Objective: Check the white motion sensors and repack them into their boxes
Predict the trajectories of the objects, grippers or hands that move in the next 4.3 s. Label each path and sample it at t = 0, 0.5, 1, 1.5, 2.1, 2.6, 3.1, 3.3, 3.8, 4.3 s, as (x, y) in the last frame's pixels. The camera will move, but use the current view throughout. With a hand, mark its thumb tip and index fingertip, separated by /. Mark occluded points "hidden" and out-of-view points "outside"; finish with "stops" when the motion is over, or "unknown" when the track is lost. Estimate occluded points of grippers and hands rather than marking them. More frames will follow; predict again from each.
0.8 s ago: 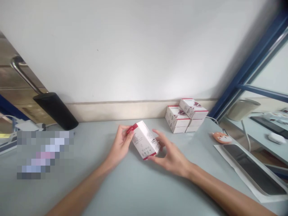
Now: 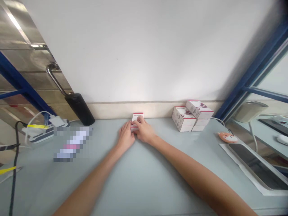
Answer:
red and white detector box: (184, 116) (183, 115) (166, 124) (168, 136) (175, 149) (167, 144) (164, 139) (166, 143) (163, 134) (169, 128)
white motion sensor: hidden hidden hidden hidden hidden (165, 145) (162, 138) (165, 140) (175, 128) (203, 115)
clear plastic bag: hidden hidden hidden hidden hidden hidden (163, 137) (166, 138) (178, 126) (204, 116)
left hand: (130, 132)/(133, 122) (138, 129)/(140, 121) (156, 127)/(153, 117) (164, 145)/(159, 130) (173, 156)/(178, 156) (168, 153)/(168, 135) (156, 148)/(165, 130) (157, 149)/(169, 133) (160, 142)/(164, 129) (171, 128)/(164, 115)
right hand: (135, 131)/(131, 123) (183, 123)/(182, 113) (174, 137)/(177, 128) (181, 134)/(175, 130) (180, 127)/(175, 129) (180, 148)/(173, 142) (175, 135)/(172, 131) (172, 136)/(170, 132) (186, 122)/(186, 123) (225, 111)/(223, 114)

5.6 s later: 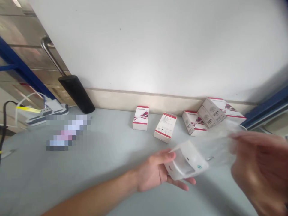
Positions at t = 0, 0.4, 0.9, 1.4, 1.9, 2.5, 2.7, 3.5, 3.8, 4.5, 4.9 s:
white motion sensor: (186, 161) (160, 139) (167, 146) (174, 156) (173, 152) (171, 150) (170, 148) (163, 146) (166, 151) (163, 148) (163, 147)
clear plastic bag: (216, 146) (199, 123) (194, 153) stops
left hand: (177, 153)/(192, 155) (159, 132)/(171, 130) (161, 137)/(172, 136) (166, 144)/(180, 149) (170, 151)/(173, 142) (166, 143)/(174, 140) (166, 139)/(176, 140) (160, 139)/(169, 146) (162, 144)/(176, 145) (157, 144)/(170, 140) (157, 143)/(168, 138)
right hand: (228, 141)/(244, 134) (213, 112)/(204, 111) (187, 136)/(181, 128) (187, 135)/(188, 146) (185, 134)/(186, 141) (185, 136)/(187, 142) (197, 128)/(198, 133) (237, 115)/(237, 118) (241, 115)/(239, 118) (240, 116)/(243, 129) (238, 115)/(241, 130)

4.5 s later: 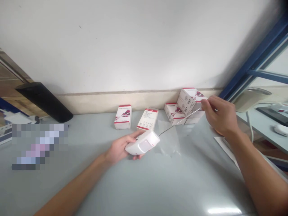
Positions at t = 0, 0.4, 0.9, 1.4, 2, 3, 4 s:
white motion sensor: (143, 143) (142, 143) (143, 144) (144, 145) (141, 138) (152, 147) (145, 141)
clear plastic bag: (169, 141) (169, 141) (169, 141) (169, 141) (166, 135) (163, 118) (161, 117)
left hand: (136, 141)/(150, 135) (136, 140)/(149, 133) (136, 139)/(149, 133) (135, 137)/(151, 144) (134, 133)/(148, 135) (152, 144)/(154, 134) (143, 132)/(146, 134)
right hand: (203, 102)/(207, 113) (201, 102)/(206, 114) (176, 117)/(179, 129) (164, 138)/(156, 132) (169, 140)/(172, 141) (162, 136)/(163, 138) (159, 131)/(165, 138)

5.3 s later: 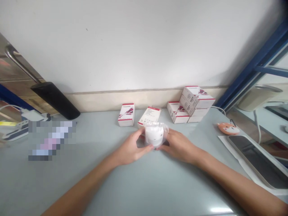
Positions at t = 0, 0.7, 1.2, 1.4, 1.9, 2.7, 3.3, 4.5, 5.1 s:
red and white detector box: (150, 116) (150, 116) (150, 116) (150, 116) (150, 116) (150, 116) (150, 116) (164, 135) (157, 134)
white motion sensor: (154, 135) (146, 126) (147, 127) (152, 127) (153, 131) (157, 126) (144, 144) (174, 108) (152, 123)
clear plastic bag: (156, 132) (144, 124) (147, 127) (152, 125) (154, 130) (157, 126) (145, 145) (176, 106) (152, 123)
left hand: (155, 146)/(154, 131) (141, 124)/(145, 121) (145, 126)/(147, 118) (151, 137)/(136, 110) (151, 138)/(147, 124) (150, 132)/(151, 126) (139, 125)/(144, 137) (160, 141)/(157, 121) (158, 138)/(151, 118)
right hand: (157, 147)/(155, 139) (162, 134)/(158, 131) (161, 130)/(161, 127) (166, 125)/(170, 128) (172, 126)/(171, 129) (172, 118)/(173, 126) (159, 152)/(161, 134) (171, 126)/(187, 100) (167, 134)/(166, 124)

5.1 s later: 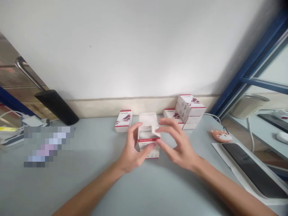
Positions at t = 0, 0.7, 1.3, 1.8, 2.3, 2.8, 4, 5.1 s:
red and white detector box: (124, 121) (124, 121) (124, 121) (124, 121) (120, 119) (120, 120) (117, 122) (119, 122)
red and white detector box: (148, 142) (147, 143) (144, 138) (137, 134) (132, 119) (133, 120) (131, 122) (131, 122)
left hand: (152, 146)/(146, 126) (153, 149)/(152, 133) (135, 126)/(137, 124) (123, 124)/(126, 118) (127, 128)/(126, 118) (125, 129)/(129, 119) (123, 130)/(128, 120) (124, 131)/(125, 120)
right hand: (159, 142)/(158, 132) (161, 140)/(157, 138) (149, 153)/(154, 124) (149, 143)/(140, 137) (134, 128)/(127, 123) (133, 131)/(133, 119) stops

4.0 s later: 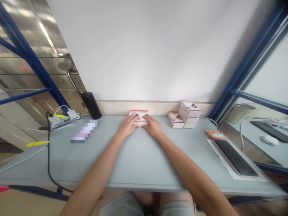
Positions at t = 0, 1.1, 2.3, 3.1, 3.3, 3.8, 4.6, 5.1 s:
red and white detector box: (176, 120) (176, 120) (166, 120) (161, 126) (159, 126) (164, 124) (165, 123) (166, 126)
left hand: (136, 125)/(140, 117) (137, 125)/(138, 117) (154, 127)/(156, 126) (154, 129)/(159, 119) (137, 126)/(145, 116) (139, 123)/(141, 118) (138, 122)/(141, 116) (160, 126)/(157, 114)
right hand: (143, 126)/(143, 117) (144, 126)/(144, 117) (169, 122)/(167, 118) (167, 117)/(162, 112) (164, 119)/(161, 113) (172, 113)/(168, 112) (172, 113)/(170, 111) (170, 114)/(167, 114)

